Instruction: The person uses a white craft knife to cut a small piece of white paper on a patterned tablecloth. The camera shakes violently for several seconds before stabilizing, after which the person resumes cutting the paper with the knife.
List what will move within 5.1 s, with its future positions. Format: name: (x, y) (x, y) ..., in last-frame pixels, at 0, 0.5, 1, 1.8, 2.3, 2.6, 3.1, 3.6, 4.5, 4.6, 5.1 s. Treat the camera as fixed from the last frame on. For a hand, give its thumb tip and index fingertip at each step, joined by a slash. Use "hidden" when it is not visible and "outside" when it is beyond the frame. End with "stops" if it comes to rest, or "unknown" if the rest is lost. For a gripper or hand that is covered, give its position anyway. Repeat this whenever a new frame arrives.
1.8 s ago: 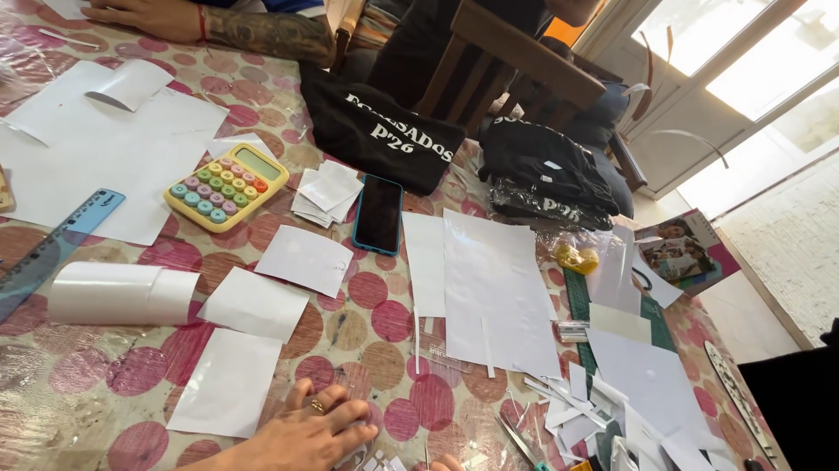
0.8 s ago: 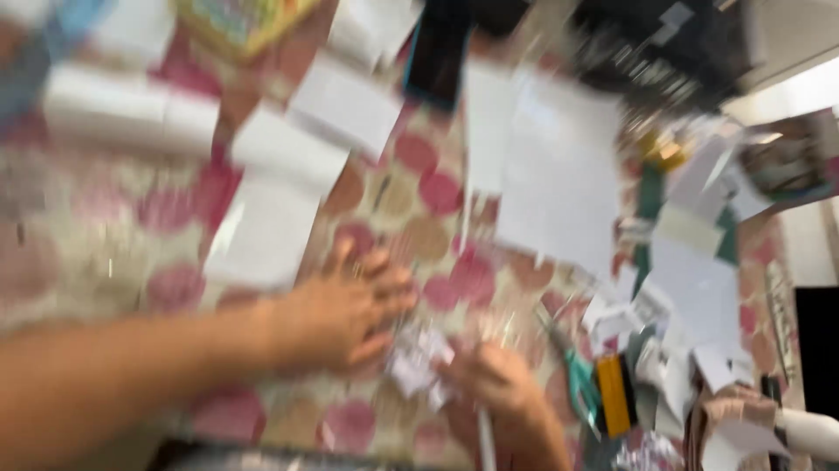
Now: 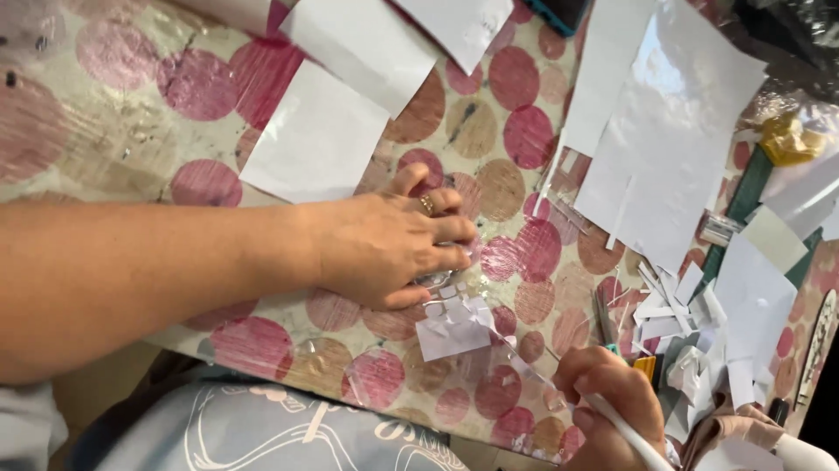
white craft knife with pale green end: (627, 432) (727, 428) (574, 294) (573, 297) stops
left hand: (427, 303)/(474, 263) (420, 308)/(467, 269) (420, 311)/(470, 265) (418, 309)/(460, 266) stops
right hand: (582, 416)/(589, 398) (696, 422)/(698, 422) (501, 291)/(515, 303) (493, 289)/(505, 302) (490, 291)/(505, 304) (495, 288)/(516, 304) (491, 290)/(504, 303) (491, 289)/(515, 305) (491, 293)/(505, 307) stops

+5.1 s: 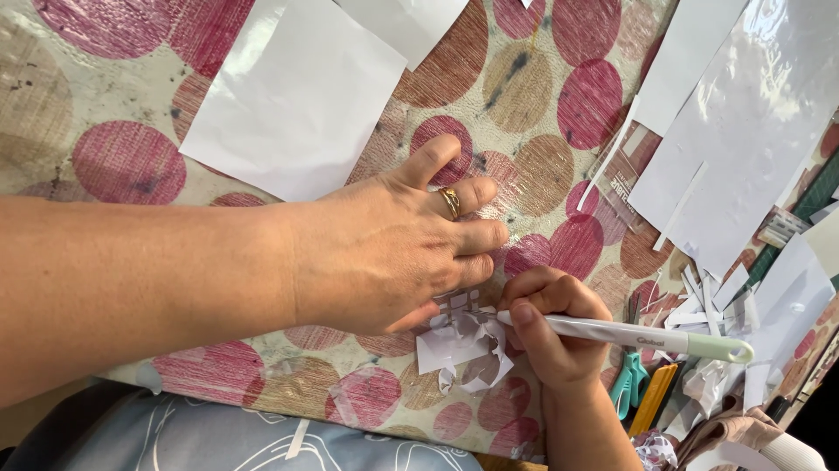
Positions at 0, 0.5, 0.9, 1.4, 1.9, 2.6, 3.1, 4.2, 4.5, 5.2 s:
white craft knife with pale green end: (621, 334) (622, 336) (624, 332) (622, 334) (621, 333) (617, 334) (616, 335) (618, 333) (614, 337) (651, 363)
right hand: (518, 307)/(535, 324) (518, 308)/(532, 323) (521, 309)/(545, 327) (516, 312)/(531, 329) (521, 311)/(543, 326) (512, 311)/(525, 325) (512, 312)/(527, 327) (516, 317)/(530, 330) (510, 314)/(521, 327) (583, 339)/(567, 317)

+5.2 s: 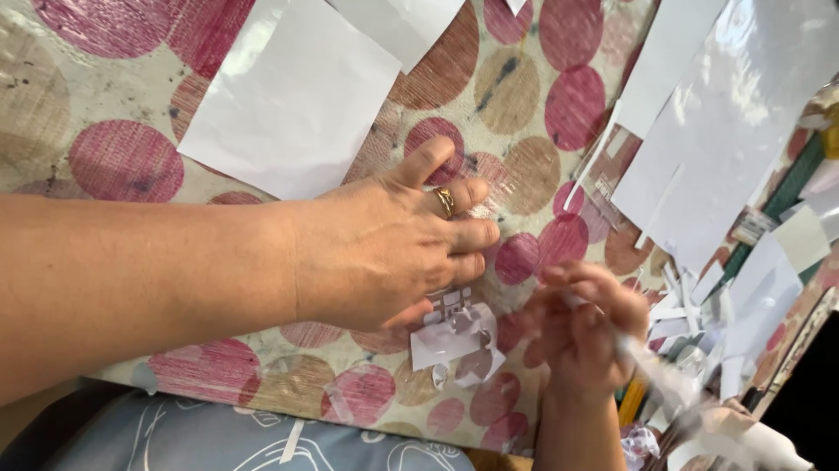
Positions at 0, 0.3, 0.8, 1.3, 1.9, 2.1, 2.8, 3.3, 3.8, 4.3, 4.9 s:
white craft knife with pale green end: (636, 353) (479, 393) (480, 392) (489, 397) (674, 394) (621, 334) (615, 339) stops
left hand: (417, 314)/(478, 269) (416, 323)/(474, 271) (417, 317)/(474, 267) (421, 316)/(482, 270) (423, 317)/(483, 273) (418, 317)/(474, 271) (414, 323)/(483, 274) (418, 307)/(452, 242) (420, 323)/(451, 259) (412, 330)/(456, 264) (413, 334)/(452, 270)
right hand: (573, 333)/(558, 313) (456, 351)/(481, 309) (484, 347)/(474, 322) (481, 355)/(476, 331) (614, 358)/(581, 350) (534, 309)/(545, 315) (518, 305)/(534, 318) (515, 304)/(531, 319) stops

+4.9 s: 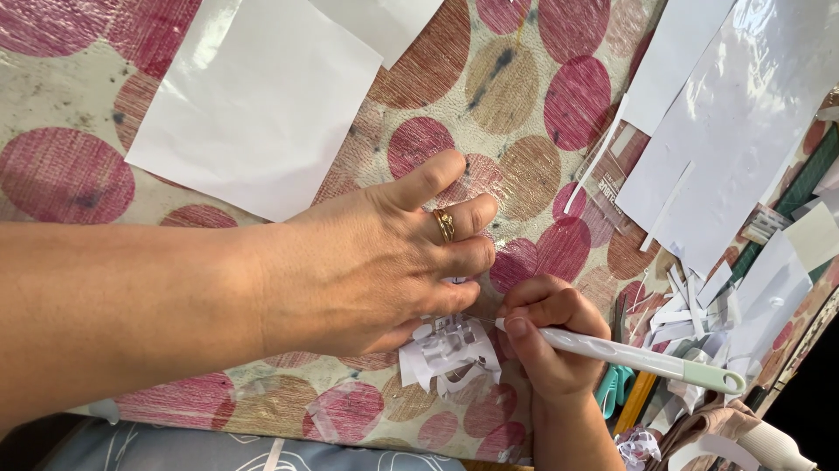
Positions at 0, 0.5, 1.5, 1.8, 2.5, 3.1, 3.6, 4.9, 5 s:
white craft knife with pale green end: (616, 353) (614, 356) (615, 357) (615, 355) (617, 355) (617, 355) (621, 414) (464, 402) (466, 408)
small white paper piece with cut-out lettering: (448, 351) (449, 351) (449, 351) (448, 350) (448, 349) (449, 350) (448, 354) (427, 349) (429, 351)
left hand: (404, 343)/(446, 274) (406, 335)/(436, 265) (408, 334)/(441, 268) (411, 325)/(442, 257) (406, 340)/(448, 272) (407, 338)/(448, 272) (397, 347)/(477, 297) (407, 335)/(475, 296) (403, 346)/(474, 295)
right hand: (512, 318)/(525, 330) (508, 322)/(522, 333) (510, 320)/(524, 331) (510, 321)/(524, 333) (512, 322)/(524, 332) (512, 322)/(523, 333) (558, 349)/(546, 340) (448, 370)/(464, 322) (452, 370)/(463, 323)

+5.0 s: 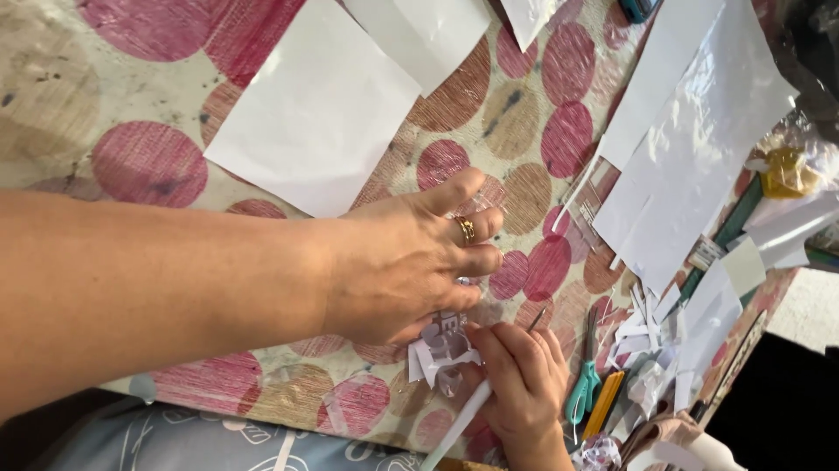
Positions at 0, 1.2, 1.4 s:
white craft knife with pale green end: (477, 399) (549, 420) (507, 412)
right hand: (466, 365)/(473, 326) (514, 343)/(526, 334) (472, 331)/(481, 313)

